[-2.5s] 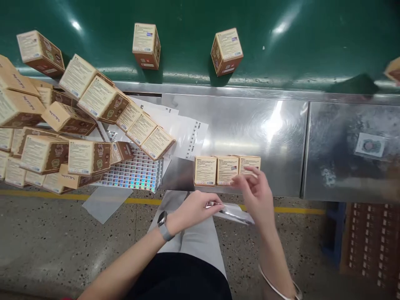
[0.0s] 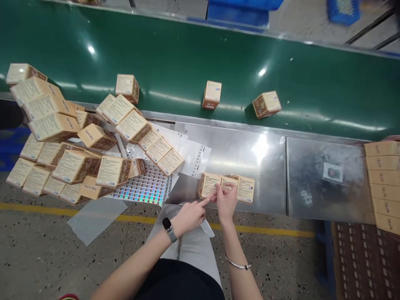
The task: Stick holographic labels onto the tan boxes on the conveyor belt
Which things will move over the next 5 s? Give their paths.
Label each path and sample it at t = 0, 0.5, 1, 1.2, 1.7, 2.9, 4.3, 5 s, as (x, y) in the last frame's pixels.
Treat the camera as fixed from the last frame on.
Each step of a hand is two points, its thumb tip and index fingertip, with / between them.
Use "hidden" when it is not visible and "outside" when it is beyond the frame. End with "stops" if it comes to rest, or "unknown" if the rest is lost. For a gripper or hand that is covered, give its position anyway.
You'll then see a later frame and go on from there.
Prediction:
row of three tan boxes: (227, 188) (227, 190) (226, 153) (204, 106) (213, 90) stops
nearly empty white label sheet: (207, 227) (218, 225) (237, 193) (216, 145) (222, 95) (147, 255) (163, 193) (134, 182)
tan box: (113, 172) (113, 172) (113, 172) (113, 172) (113, 172) (113, 172) (174, 157) (171, 152)
left hand: (202, 216)/(201, 225) (209, 211)/(205, 214) (223, 163)/(214, 171) (192, 106)/(191, 112) (201, 85)/(198, 102) (122, 250)/(130, 250) (161, 191)/(167, 191) (166, 182)/(175, 180)

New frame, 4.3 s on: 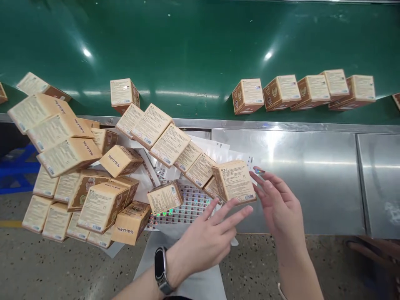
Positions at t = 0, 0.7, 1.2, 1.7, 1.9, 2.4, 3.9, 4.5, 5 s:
nearly empty white label sheet: (230, 238) (187, 215) (181, 220) (223, 267) (179, 255) (202, 246) (225, 211) (225, 210) (246, 247)
tan box: (234, 182) (234, 178) (233, 181) (234, 121) (229, 94) (354, 90) stops
tan box: (212, 188) (212, 188) (212, 188) (212, 188) (212, 188) (212, 188) (231, 176) (232, 174) (234, 180)
left hand: (228, 236)/(233, 232) (230, 220)/(239, 214) (231, 222)/(233, 224) (206, 235)/(204, 239) (186, 214)/(187, 222) (200, 220)/(200, 233) (217, 212)/(218, 214) (217, 210)/(221, 214) (217, 220)/(215, 228)
right hand: (265, 179)/(260, 176) (247, 177)/(246, 181) (255, 169)/(259, 163) (222, 128)/(251, 101) (222, 92)/(249, 68) (200, 214)/(191, 209) (242, 177)/(239, 181) (239, 176)/(239, 180) (226, 192)/(235, 164)

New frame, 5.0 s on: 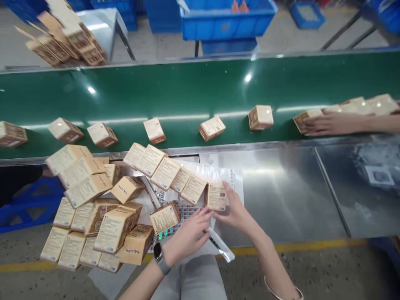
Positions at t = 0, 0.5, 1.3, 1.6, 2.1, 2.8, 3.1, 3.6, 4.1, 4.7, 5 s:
nearly empty white label sheet: (219, 244) (197, 260) (258, 188) (274, 168) (253, 172) stops
full holographic label sheet: (184, 215) (184, 215) (184, 215) (184, 215) (184, 215) (205, 232) (238, 231) (238, 258) (241, 251) (158, 253) (189, 240)
tan box: (216, 197) (200, 136) (200, 147) stops
left hand: (207, 232)/(207, 239) (175, 243)/(179, 233) (214, 247)/(215, 233) (192, 267)/(196, 242) (182, 257)/(189, 251) (181, 267)/(183, 243) (179, 261)/(182, 236) outside/(155, 276) unknown
right hand: (214, 207)/(219, 182) (205, 149)/(200, 123) unknown

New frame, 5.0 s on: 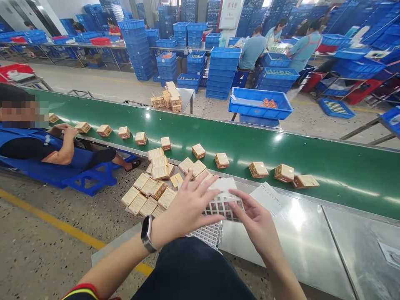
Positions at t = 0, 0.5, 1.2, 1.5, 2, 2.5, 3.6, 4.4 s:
full holographic label sheet: (222, 203) (223, 230) (227, 228) (239, 224) (241, 229) (241, 233) (231, 236) (211, 212)
left hand: (225, 214)/(224, 195) (229, 228)/(228, 225) (227, 217)/(225, 201) (217, 195)/(215, 191) (219, 196)/(216, 197) (238, 212)/(237, 221) (228, 216)/(225, 223) (210, 203)/(208, 209)
right hand: (229, 202)/(226, 193) (242, 222)/(240, 221) (250, 221)/(243, 219) (271, 217)/(263, 216) (276, 227)/(268, 224) (244, 212)/(241, 214) (231, 212)/(229, 217) (216, 201)/(213, 202)

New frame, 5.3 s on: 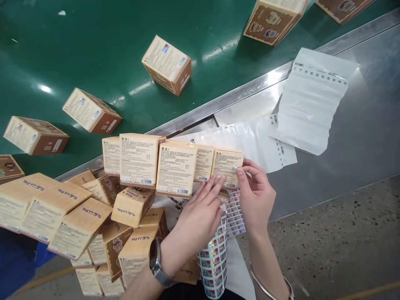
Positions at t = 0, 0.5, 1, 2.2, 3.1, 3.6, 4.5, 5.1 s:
full holographic label sheet: (214, 260) (212, 260) (215, 234) (207, 274) outside outside (211, 270) (208, 273)
tan box: (140, 160) (140, 160) (140, 160) (144, 168) (191, 176) (191, 176) (208, 161) (213, 157)
left hand: (220, 208)/(224, 215) (219, 208)/(224, 212) (214, 212)/(226, 212) (199, 280)/(202, 281) (186, 275)/(197, 280) (187, 255)/(193, 268) (207, 212)/(215, 214) (204, 214)/(216, 210)
right hand: (239, 169)/(236, 172) (235, 166)/(237, 170) (231, 186)/(226, 152) (146, 188)/(125, 154) outside/(194, 287) (224, 252)/(224, 250) (196, 159)/(211, 158) (207, 149)/(218, 127)

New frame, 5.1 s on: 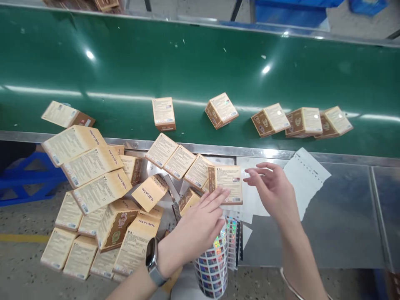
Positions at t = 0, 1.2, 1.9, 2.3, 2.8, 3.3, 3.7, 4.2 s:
full holographic label sheet: (211, 265) (224, 279) outside (234, 299) (210, 286) (204, 231) stops
tan box: (226, 184) (229, 118) stops
left hand: (222, 219)/(228, 221) (206, 243)/(208, 253) (233, 266)/(226, 280) (225, 259)/(215, 274) (217, 265)/(202, 279) (212, 208)/(204, 213) stops
right hand: (244, 175)/(252, 166) (217, 251)/(216, 258) (246, 279)/(242, 289) (241, 272)/(233, 273) (242, 203)/(236, 202) (232, 184)/(228, 187) (230, 183)/(227, 186) (228, 182)/(228, 185)

